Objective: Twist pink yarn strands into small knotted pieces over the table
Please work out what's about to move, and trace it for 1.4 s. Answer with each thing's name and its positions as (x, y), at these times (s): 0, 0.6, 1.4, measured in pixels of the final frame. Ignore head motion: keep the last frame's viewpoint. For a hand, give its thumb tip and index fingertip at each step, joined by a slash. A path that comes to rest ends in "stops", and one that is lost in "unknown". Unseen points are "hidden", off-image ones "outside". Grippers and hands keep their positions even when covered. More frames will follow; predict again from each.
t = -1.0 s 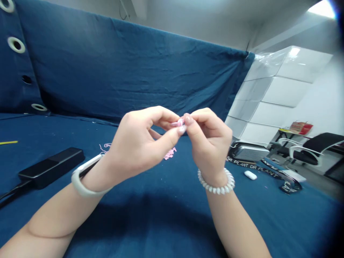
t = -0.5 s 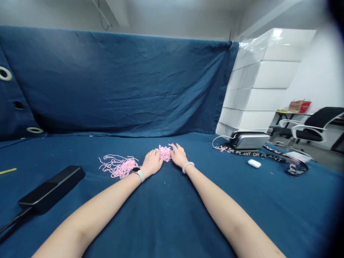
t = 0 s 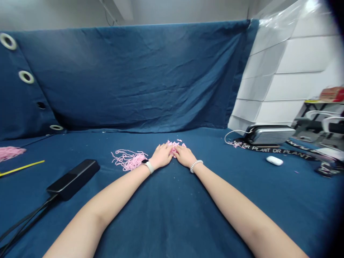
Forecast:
left hand: (171, 153)/(172, 147) (141, 159)/(141, 153) (143, 156)/(143, 151)
right hand: (174, 152)/(174, 146) (142, 154)/(145, 154) (179, 101)/(178, 110)

